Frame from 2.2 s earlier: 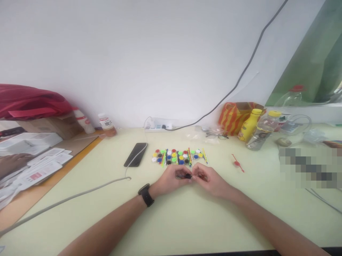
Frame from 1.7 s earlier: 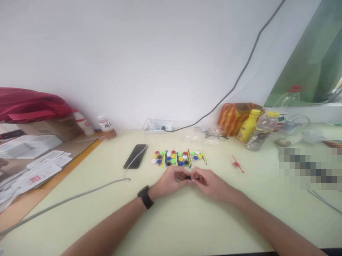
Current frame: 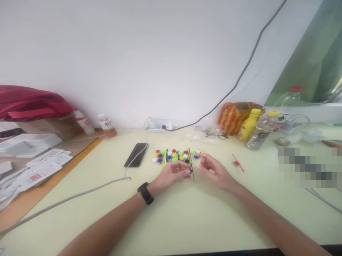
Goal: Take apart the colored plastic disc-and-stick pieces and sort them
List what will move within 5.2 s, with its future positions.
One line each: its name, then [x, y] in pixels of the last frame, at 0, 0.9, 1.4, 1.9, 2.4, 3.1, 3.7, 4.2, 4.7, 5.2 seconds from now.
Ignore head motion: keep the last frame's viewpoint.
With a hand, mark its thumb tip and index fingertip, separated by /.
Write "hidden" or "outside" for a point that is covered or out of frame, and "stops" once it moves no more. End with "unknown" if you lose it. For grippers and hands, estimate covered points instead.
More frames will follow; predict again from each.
right hand: [199, 168]/[195, 157] [196, 176]/[200, 173] [194, 178]/[198, 174] [193, 178]/[194, 179] [199, 164]/[193, 170] [195, 175]/[198, 172] [196, 170]/[194, 157] [203, 160]/[215, 181] [194, 174]/[200, 171] [193, 177]/[196, 174]

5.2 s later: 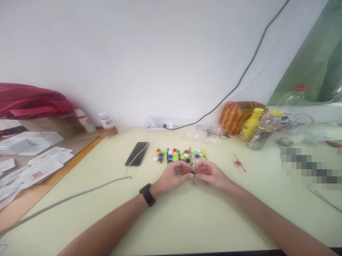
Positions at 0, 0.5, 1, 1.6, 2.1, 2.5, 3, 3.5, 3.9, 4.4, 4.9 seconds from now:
black plastic stick: [194, 173] [194, 173] [194, 171] [194, 171] [194, 171] [194, 172] [195, 175] [215, 185] [231, 170] [231, 167] [232, 163]
black plastic disc: [193, 172] [192, 170] [192, 170] [193, 171] [193, 172] [193, 172] [194, 174] hidden hidden hidden [232, 165]
right hand: [194, 176]/[197, 173] [200, 168]/[199, 153] [197, 173]/[200, 170] [195, 175]/[199, 170] [196, 175]/[199, 170] [195, 176]/[198, 170] [194, 174]/[196, 176] [214, 185]/[209, 182] [230, 166]/[228, 164] [210, 162]/[207, 148] [206, 166]/[205, 155]

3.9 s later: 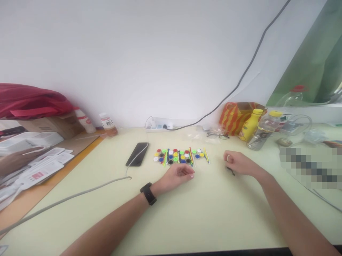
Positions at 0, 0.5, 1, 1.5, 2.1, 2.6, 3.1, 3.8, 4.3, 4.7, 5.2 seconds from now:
blue plastic stick: hidden hidden hidden hidden hidden hidden [206, 167] [211, 158] [211, 157] [208, 153] [206, 158]
right hand: [230, 166]/[228, 164] [210, 162]/[207, 148] [206, 166]/[205, 155] [207, 167]/[204, 165] [207, 168]/[205, 165] [209, 166]/[205, 165] [209, 165]/[204, 165] [211, 158]/[210, 159] [211, 157]/[210, 156] [209, 159]/[208, 155] [212, 161]/[206, 161]

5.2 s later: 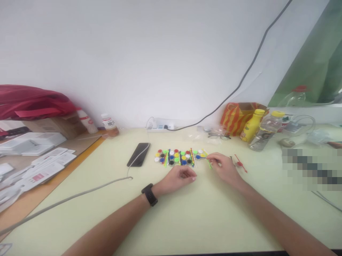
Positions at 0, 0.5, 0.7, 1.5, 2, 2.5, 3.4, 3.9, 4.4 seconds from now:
blue plastic stick: [206, 158] [206, 157] [207, 157] [198, 166] [190, 174] [194, 176] [197, 175] [195, 172] [195, 172]
blue plastic disc: [198, 157] [198, 157] [200, 158] [191, 176] [191, 173] [192, 176] [195, 172] [194, 169] [195, 173]
left hand: [198, 179]/[197, 179] [198, 179]/[197, 179] [198, 179]/[197, 179] [197, 182]/[194, 177] [199, 177]/[201, 175] [196, 180]/[196, 179] [197, 177]/[197, 170] [194, 174]/[191, 169] [195, 177]/[194, 171]
right hand: [213, 161]/[206, 161] [212, 161]/[205, 160] [214, 162]/[208, 163] [206, 165]/[204, 164] [197, 176]/[196, 174] [198, 177]/[196, 177] [203, 168]/[198, 160] [204, 166]/[215, 182] [198, 173]/[198, 169]

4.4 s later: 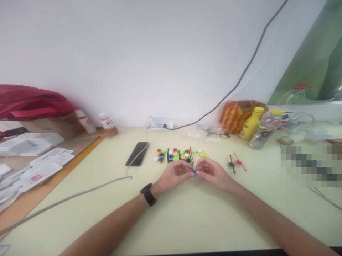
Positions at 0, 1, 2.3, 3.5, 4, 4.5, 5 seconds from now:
blue plastic stick: [194, 171] [192, 169] [195, 174] [195, 173] [195, 173] [197, 178] [216, 164]
blue plastic disc: [194, 172] [190, 165] [195, 173] [193, 170] [193, 171] [195, 175] hidden
left hand: [194, 177]/[193, 170] [192, 170]/[188, 166] [194, 176]/[192, 172] [194, 176]/[192, 171] [195, 176]/[191, 172] [197, 182]/[195, 175] [198, 181]/[195, 178]
right hand: [197, 173]/[197, 169] [206, 160]/[216, 183] [196, 173]/[200, 172] [198, 168]/[194, 160] [199, 170]/[202, 171] [196, 175]/[196, 174] [214, 168]/[211, 164]

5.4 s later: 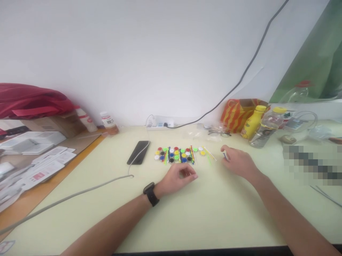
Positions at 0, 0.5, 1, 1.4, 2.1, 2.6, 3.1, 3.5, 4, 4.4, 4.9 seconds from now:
green plastic stick: [208, 160] [208, 166] [207, 158] [204, 152] [202, 152] [207, 158] [201, 174] [198, 171] [196, 166] [197, 162] [190, 169]
green plastic disc: [196, 149] [196, 149] [196, 149] [196, 149] [196, 149] [200, 159] [195, 180] [191, 171] [190, 170] stops
left hand: [198, 176]/[195, 178] [197, 176]/[195, 178] [197, 176]/[195, 178] [197, 177]/[195, 179] [197, 177]/[195, 179] [197, 177]/[196, 178] [200, 188]/[197, 181] [196, 175]/[193, 170] [197, 177]/[192, 171] [196, 173]/[194, 168] [196, 174]/[196, 168]
right hand: [226, 158]/[222, 154] [211, 162]/[209, 166] [209, 159]/[208, 161] [210, 158]/[203, 158] [206, 163]/[200, 155] [212, 160]/[214, 164] [208, 176]/[213, 176] [200, 169]/[206, 169] [201, 164]/[200, 167] [201, 166]/[197, 159] [197, 171]/[196, 174]

